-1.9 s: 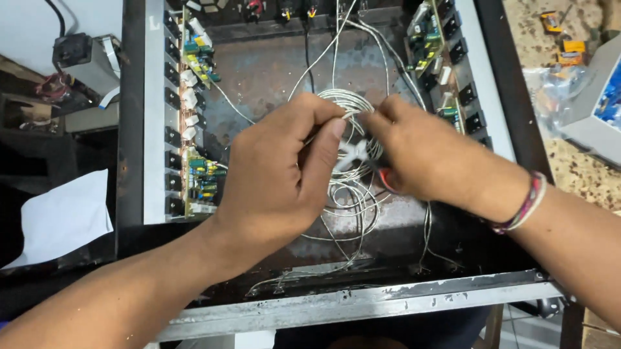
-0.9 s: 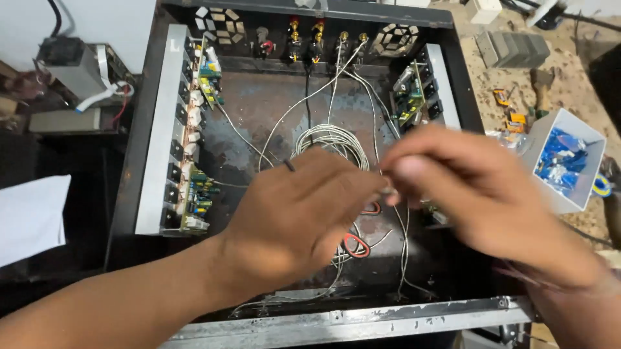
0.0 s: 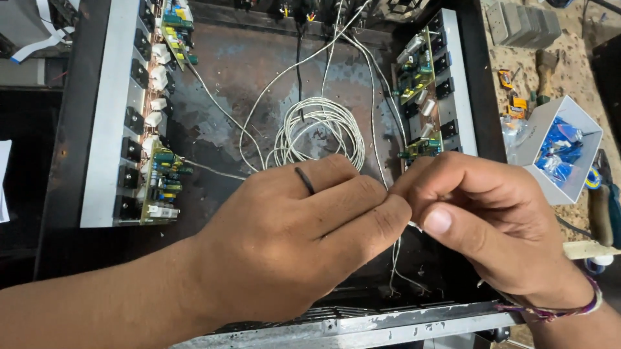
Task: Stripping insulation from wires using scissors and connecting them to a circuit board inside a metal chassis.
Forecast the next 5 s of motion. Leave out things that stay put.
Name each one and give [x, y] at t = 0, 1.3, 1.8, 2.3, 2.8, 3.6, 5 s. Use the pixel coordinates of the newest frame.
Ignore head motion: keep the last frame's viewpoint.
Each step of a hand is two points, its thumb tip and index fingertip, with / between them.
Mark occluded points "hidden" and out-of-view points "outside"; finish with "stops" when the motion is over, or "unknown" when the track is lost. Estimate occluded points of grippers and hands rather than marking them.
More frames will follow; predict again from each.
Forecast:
white insulated wire: [411, 223] [408, 209] stops
left hand: [387, 222]/[407, 205] [386, 196]/[407, 189] [380, 198]/[390, 203] [372, 200]/[384, 214] [382, 198]/[386, 204] [389, 197]/[395, 203] [384, 191]/[392, 206]
right hand: [428, 212]/[421, 223] [422, 221]/[415, 212] [430, 212]/[424, 193] [427, 208]/[416, 195] [433, 206]/[421, 189] [435, 210]/[428, 200] [430, 213]/[421, 196]

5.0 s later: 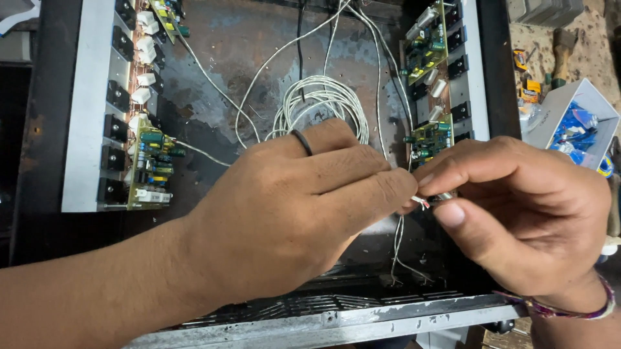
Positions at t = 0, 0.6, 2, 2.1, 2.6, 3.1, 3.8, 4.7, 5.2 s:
white insulated wire: [418, 200] [419, 202] [412, 210] [410, 211] [416, 210] [421, 199] [411, 201] [404, 210] [410, 205]
left hand: [394, 178]/[403, 195] [389, 178]/[402, 198] [399, 195]/[384, 210] [399, 196]/[381, 212] [391, 197]/[407, 199] [389, 180]/[409, 189] [398, 197]/[418, 182] [409, 233]/[393, 204] [416, 224]/[394, 199]
right hand: [442, 203]/[432, 183] [442, 204]/[432, 184] [419, 208]/[418, 196] [414, 216]/[416, 198] [418, 208]/[423, 202] [418, 210]/[437, 187] [415, 209]/[431, 198] [413, 216]/[417, 203] [419, 218]/[424, 198]

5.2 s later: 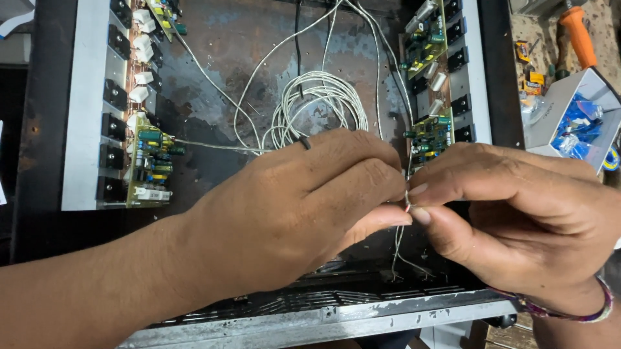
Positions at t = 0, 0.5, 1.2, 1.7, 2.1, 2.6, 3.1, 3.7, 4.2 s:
left hand: [413, 220]/[389, 195] [404, 197]/[392, 192] [390, 180]/[383, 196] [389, 180]/[385, 196] [404, 195]/[378, 200] [372, 174]/[393, 189] [378, 171]/[394, 194] [381, 176]/[392, 196] [369, 185]/[360, 218]
right hand: [415, 213]/[421, 193] [416, 212]/[424, 191] [424, 194]/[423, 182] [423, 191]/[420, 182] [412, 202]/[417, 186] [407, 226]/[420, 188] [419, 204]/[420, 191] [415, 202]/[422, 188] [410, 205]/[415, 194]

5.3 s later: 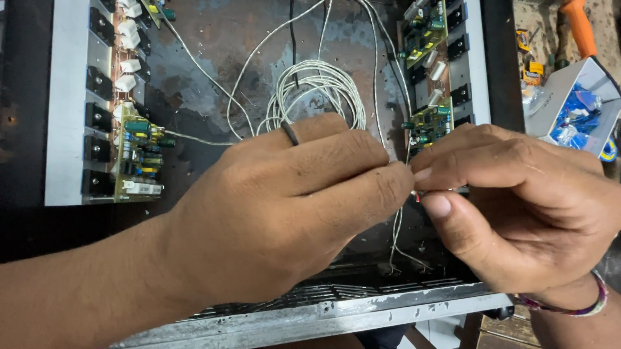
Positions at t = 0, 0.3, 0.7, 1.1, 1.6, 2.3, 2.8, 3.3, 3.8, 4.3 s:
white insulated wire: [414, 194] [414, 194] [413, 189] [413, 192] [406, 188] [407, 171] [395, 180] [401, 176] [394, 181] [405, 186]
left hand: [385, 175]/[401, 185] [380, 178]/[405, 186] [387, 177]/[409, 160] [398, 197]/[414, 182] [390, 178]/[392, 177] [398, 169]/[394, 173] [371, 175]/[368, 187] [387, 180]/[380, 201] [377, 180]/[358, 211] [382, 187]/[366, 201]
right hand: [425, 194]/[427, 178] [428, 188]/[428, 178] [408, 196]/[436, 164] [416, 201]/[431, 180] [408, 194]/[411, 182] [414, 171]/[446, 147] [412, 184]/[404, 197] [415, 167]/[428, 165] [429, 165]/[459, 156] [429, 189]/[427, 210]

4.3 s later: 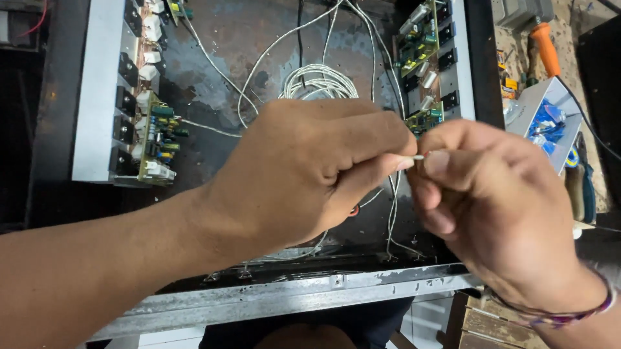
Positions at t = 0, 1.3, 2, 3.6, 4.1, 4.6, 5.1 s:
scissors with black and red handles: [353, 210] [353, 210] [351, 184] [521, 171] [438, 194] [439, 191] [533, 197]
white insulated wire: [415, 158] [412, 155] [408, 121] [407, 149] [415, 152] [416, 151] [408, 153]
left hand: [403, 150]/[386, 166] [402, 155]/[396, 165] [392, 122]/[408, 117] [394, 149]/[400, 161] [405, 151]/[417, 141] [409, 149]/[416, 148] [400, 151]/[406, 153]
right hand: [432, 166]/[430, 183] [423, 147]/[433, 151] [355, 184]/[362, 177] [510, 146]/[505, 136] [401, 244]/[426, 190] [410, 223]/[432, 202] [479, 220]/[483, 170]

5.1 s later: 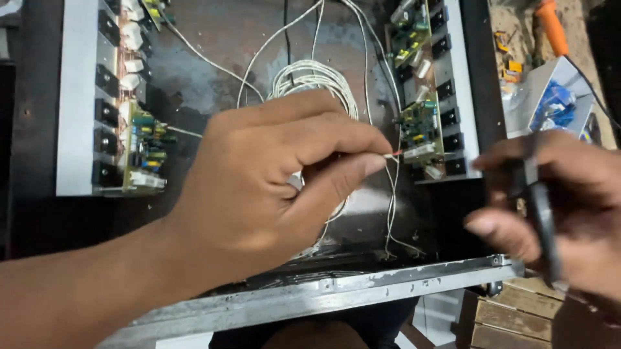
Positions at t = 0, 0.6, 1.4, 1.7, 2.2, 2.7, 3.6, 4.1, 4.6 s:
scissors with black and red handles: [535, 199] [408, 186] [526, 162] [427, 161] [374, 209] [364, 219] [364, 198] stops
white insulated wire: [390, 156] [385, 137] [374, 127] [382, 129] [400, 175] [384, 183] [388, 184] [385, 167] [387, 166]
left hand: [381, 154]/[389, 156] [374, 142]/[385, 160] [361, 137]/[373, 160] [373, 142]/[382, 149] [382, 171]/[405, 158] [366, 174]/[362, 189] [374, 180]/[366, 193] [357, 169]/[351, 181] [372, 163]/[364, 176]
right hand: [479, 222]/[483, 169] [368, 242]/[391, 174] [456, 198]/[462, 153] [387, 211]/[423, 152] [370, 201]/[370, 187] [368, 207]/[375, 196] [390, 192]/[401, 179] [392, 170]/[398, 183] [401, 164]/[410, 158]

